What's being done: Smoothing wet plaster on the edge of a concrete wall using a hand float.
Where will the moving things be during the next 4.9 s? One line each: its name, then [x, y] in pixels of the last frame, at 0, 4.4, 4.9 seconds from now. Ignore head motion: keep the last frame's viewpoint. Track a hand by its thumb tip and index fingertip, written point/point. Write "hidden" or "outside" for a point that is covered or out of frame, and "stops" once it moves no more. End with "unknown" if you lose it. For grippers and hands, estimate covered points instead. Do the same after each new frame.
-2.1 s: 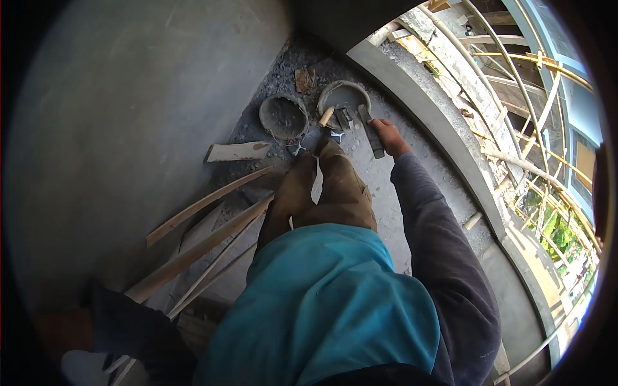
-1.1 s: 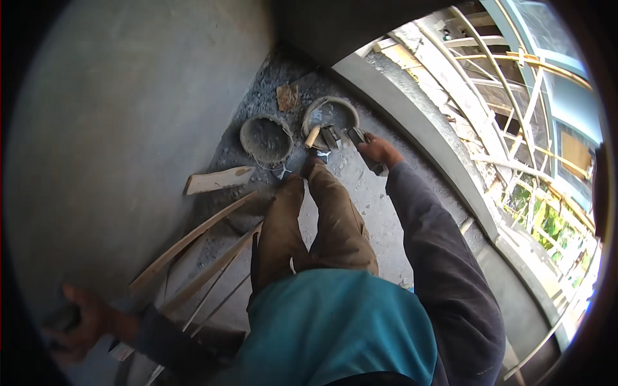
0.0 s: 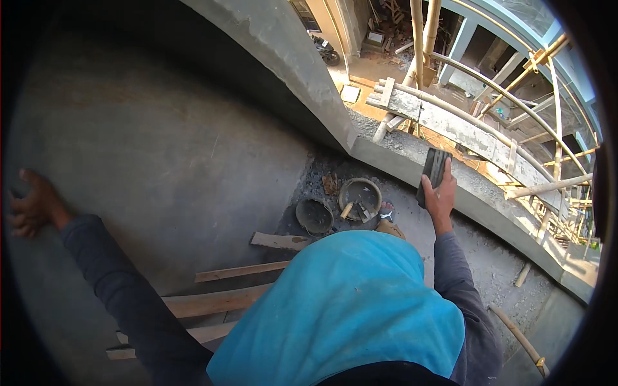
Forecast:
dark ribbed rectangular hand float: [433, 177] [321, 95] [321, 78]
right hand: [424, 178]/[450, 158] [311, 102]/[344, 64] [310, 90]/[339, 49]

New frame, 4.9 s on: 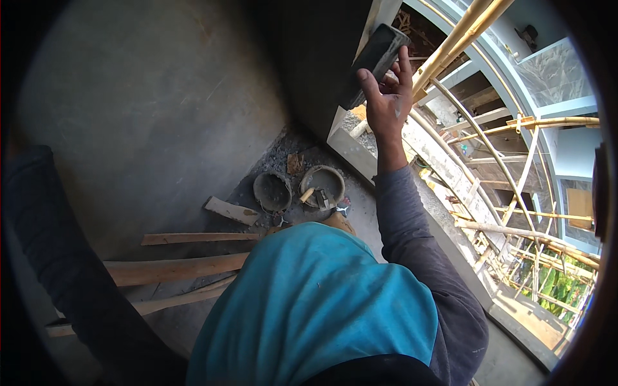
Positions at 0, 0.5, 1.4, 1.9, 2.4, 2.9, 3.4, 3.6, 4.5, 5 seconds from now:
dark ribbed rectangular hand float: [373, 66] [348, 125] [342, 66] [312, 79] [319, 80] [313, 83] [310, 71] [304, 79] [309, 51] [295, 58]
right hand: [359, 71]/[400, 49] [337, 139]/[382, 118] [339, 87]/[341, 63] [315, 93]/[313, 71] [323, 91]/[320, 69] [317, 91]/[315, 72] [313, 79]/[311, 59] [309, 88]/[307, 68] [311, 65]/[313, 41] [304, 71]/[300, 43]

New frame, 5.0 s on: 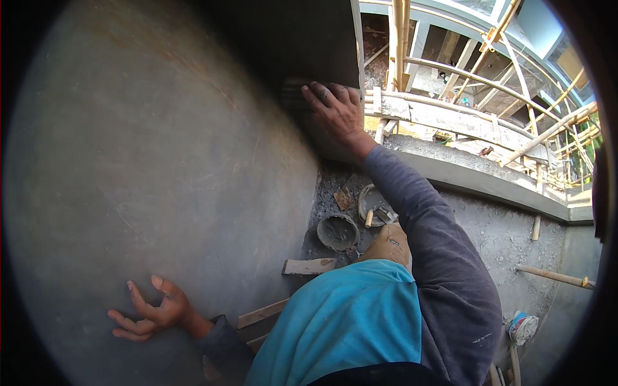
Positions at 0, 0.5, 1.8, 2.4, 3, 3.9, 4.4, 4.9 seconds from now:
dark ribbed rectangular hand float: [307, 96] [313, 114] [343, 30] [368, 40] [365, 83] [357, 87] [367, 104] [348, 62]
left hand: [149, 273]/[127, 278] [149, 273]/[127, 278] [158, 282]/[133, 286] [155, 286]/[133, 290] [134, 259]/[96, 299] unknown
right hand: [319, 104]/[305, 81] [324, 120]/[313, 96] [350, 37]/[325, 20] [371, 60]/[378, 19] [361, 94]/[371, 63] [352, 96]/[364, 71] [357, 108]/[371, 88] [340, 76]/[356, 47]

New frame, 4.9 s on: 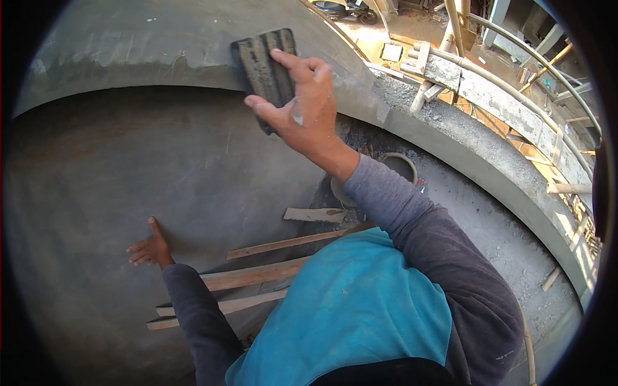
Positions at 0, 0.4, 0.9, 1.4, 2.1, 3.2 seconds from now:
dark ribbed rectangular hand float: [267, 79] [343, 98] [360, 111] [338, 185] [322, 182] [283, 100]
right hand: [256, 101]/[282, 52] [326, 99]/[355, 75] [350, 110]/[374, 95] [351, 166]/[335, 171] [374, 174]/[361, 187] [494, 132]/[492, 135]

